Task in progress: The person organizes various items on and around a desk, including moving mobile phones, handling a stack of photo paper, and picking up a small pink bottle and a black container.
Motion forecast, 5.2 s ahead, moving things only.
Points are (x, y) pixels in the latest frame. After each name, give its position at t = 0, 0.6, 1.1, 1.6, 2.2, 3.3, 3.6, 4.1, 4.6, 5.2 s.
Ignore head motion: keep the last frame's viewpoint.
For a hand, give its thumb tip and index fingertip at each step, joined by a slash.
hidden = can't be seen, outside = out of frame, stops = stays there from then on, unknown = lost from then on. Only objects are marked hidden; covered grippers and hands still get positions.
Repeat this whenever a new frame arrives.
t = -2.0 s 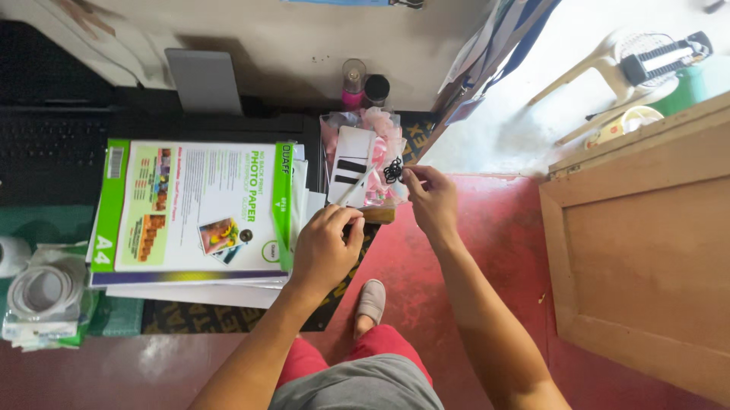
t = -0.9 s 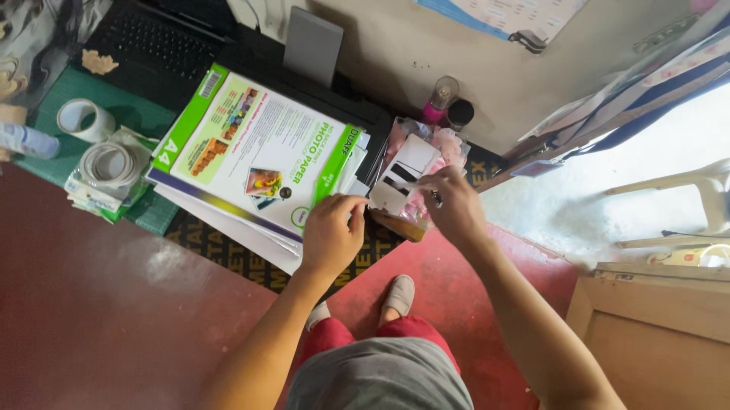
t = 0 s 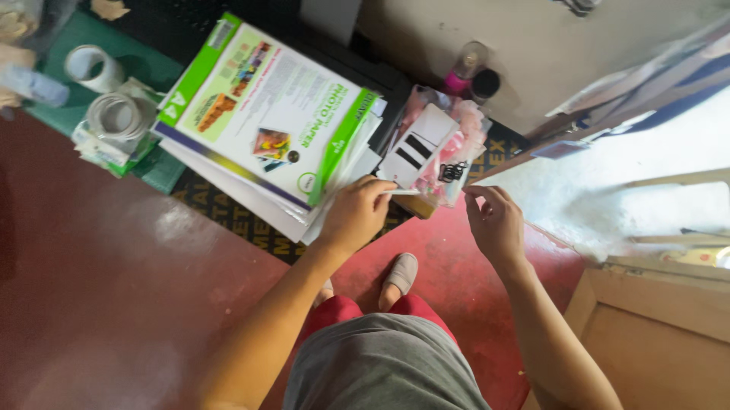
clear box of pink hair accessories: (436, 148) (436, 148) (436, 148) (436, 148) (436, 148) (435, 146) (428, 154) (428, 162) (432, 178) (435, 198)
thin white stick: (401, 192) (426, 193) (437, 194) (446, 188) hidden hidden hidden hidden hidden hidden
bunch of black hair ties: (453, 172) (453, 172) (453, 172) (453, 172) (453, 172) (445, 169) (437, 183) (431, 192) (428, 207) (424, 226)
left hand: (386, 195)/(392, 187) (410, 202)/(413, 189) (432, 205)/(430, 198) (450, 195)/(450, 180) (455, 188)/(448, 188) (383, 179)/(380, 174) (374, 185)/(374, 181) (375, 189)/(376, 188) (371, 194)/(375, 193) (377, 204)/(378, 201)
right hand: (467, 199)/(466, 189) (447, 204)/(473, 186) (450, 198)/(460, 190) (449, 198)/(460, 188) (451, 200)/(459, 190) (497, 121)/(485, 116) (496, 133)/(481, 126) (495, 141)/(479, 136) (492, 171)/(477, 169) (487, 204)/(473, 197)

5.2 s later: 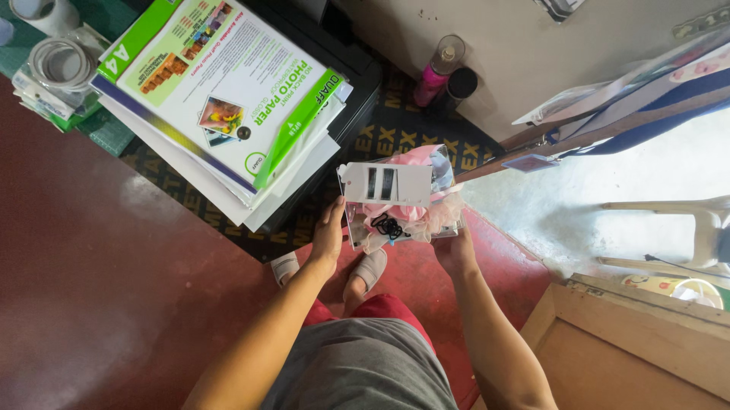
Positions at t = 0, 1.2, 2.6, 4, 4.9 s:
clear box of pink hair accessories: (401, 199) (229, 300) outside outside outside
bunch of black hair ties: (388, 227) (204, 341) outside outside outside
left hand: (340, 199)/(344, 195) (141, 319)/(169, 302) outside outside outside
right hand: (454, 211)/(441, 202) (310, 297)/(299, 288) outside outside outside

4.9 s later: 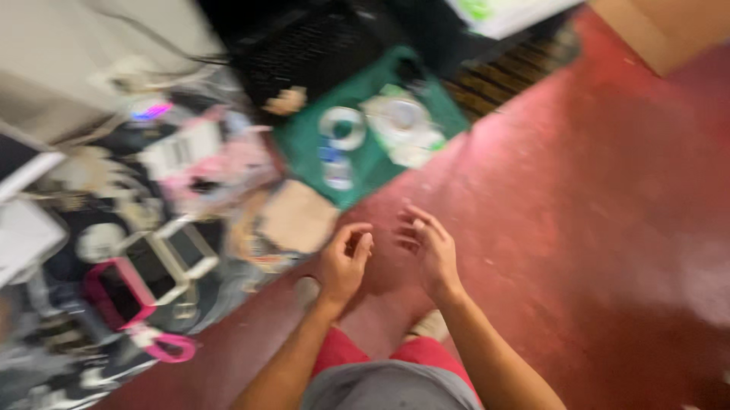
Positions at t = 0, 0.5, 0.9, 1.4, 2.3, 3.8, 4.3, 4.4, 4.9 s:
left hand: (367, 238)/(369, 232) (578, 189)/(568, 206) (600, 102)/(593, 114) (660, 2)/outside outside outside outside outside outside
right hand: (418, 225)/(408, 210) (653, 198)/(631, 182) (687, 98)/(663, 89) outside outside outside outside outside outside

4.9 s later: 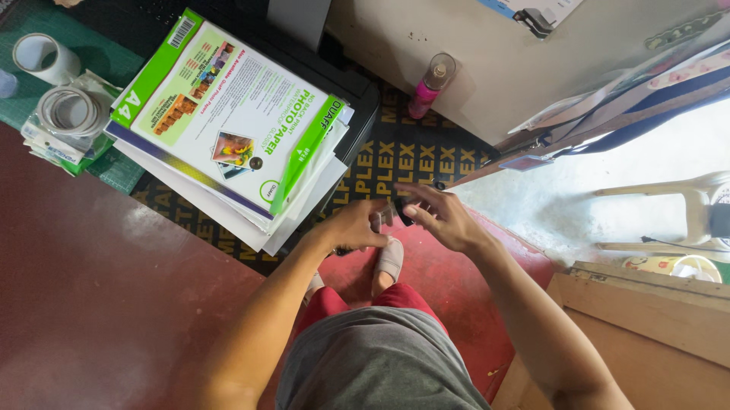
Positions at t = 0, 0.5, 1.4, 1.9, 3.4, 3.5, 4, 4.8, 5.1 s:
small clear jar: (379, 220) (384, 216) (390, 201) (391, 203) (390, 210) (390, 212) (396, 206) (395, 163) (393, 161)
black jar lid: (405, 208) (409, 208) hidden hidden (410, 205) (412, 211) (417, 201) (403, 136) (396, 133)
pink spray bottle: (430, 87) (430, 87) (430, 87) (430, 87) (430, 87) (430, 87) (430, 87) (430, 87) (424, 101)
left hand: (388, 243)/(385, 222) (387, 241)/(386, 218) (408, 215)/(395, 197) (407, 214)/(396, 195) (401, 224)/(394, 202) (399, 229)/(393, 202) (405, 225)/(398, 203) (419, 166)/(404, 142) (417, 163)/(399, 140)
right hand: (402, 212)/(398, 182) (409, 226)/(398, 195) (450, 191)/(452, 192) (447, 178)/(450, 179) (412, 220)/(403, 184) (414, 225)/(401, 190) (419, 215)/(419, 179) (441, 115)/(461, 81) (429, 103)/(453, 71)

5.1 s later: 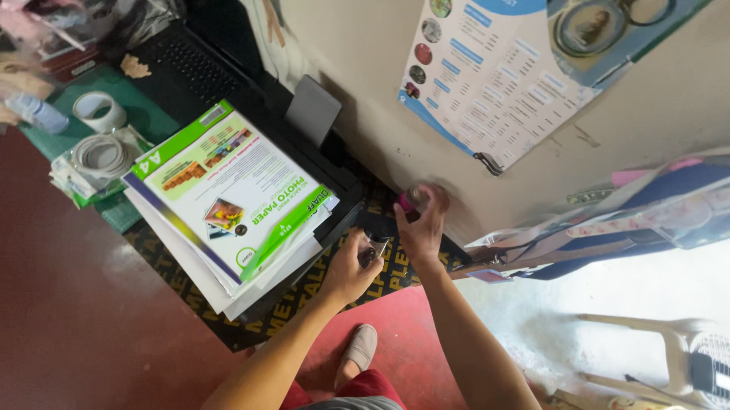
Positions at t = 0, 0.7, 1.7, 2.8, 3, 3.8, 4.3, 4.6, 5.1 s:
small clear jar: (372, 251) (154, 380) outside outside outside outside outside outside hidden
black jar lid: (376, 225) (155, 340) outside outside outside outside outside outside hidden
pink spray bottle: (411, 202) (245, 355) outside outside outside outside outside outside outside
left hand: (380, 259)/(368, 235) (197, 371)/(190, 338) outside outside outside outside outside outside outside
right hand: (399, 208)/(423, 186) (252, 321)/(266, 270) outside outside outside outside outside outside outside

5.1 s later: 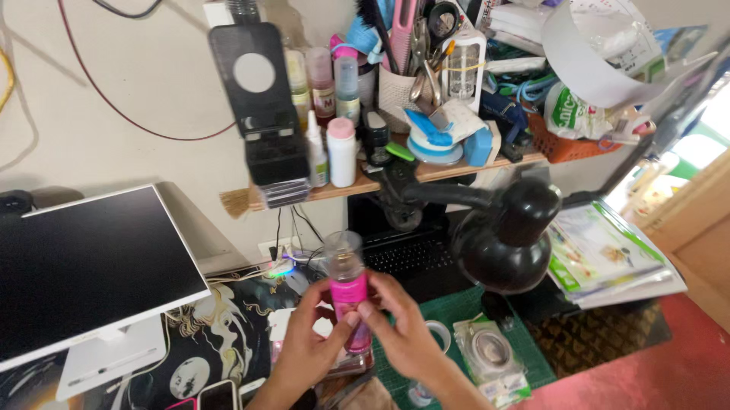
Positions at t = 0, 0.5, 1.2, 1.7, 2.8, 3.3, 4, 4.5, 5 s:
pink spray bottle: (349, 296) (356, 290) (299, 288) (161, 167) (223, 84) (237, 78) (256, 83) stops
black charging stand: (262, 108) (262, 108) (262, 108) (262, 108) (262, 108) (262, 108) (262, 108) (266, 107) (300, 115)
left hand: (356, 316)/(343, 282) (368, 311)/(346, 280) (312, 309)/(296, 277) (171, 189)/(165, 159) (227, 112)/(216, 78) (232, 133)/(224, 94) (245, 137)/(241, 101) (244, 139)/(242, 107) (241, 138)/(237, 105)
right hand: (363, 307)/(362, 271) (366, 328)/(365, 268) (319, 317)/(317, 267) (240, 237)/(243, 206) (231, 228)/(236, 192) (244, 222)/(248, 193) (276, 203)/(299, 193) (268, 187)/(301, 176) (314, 182)/(318, 172)

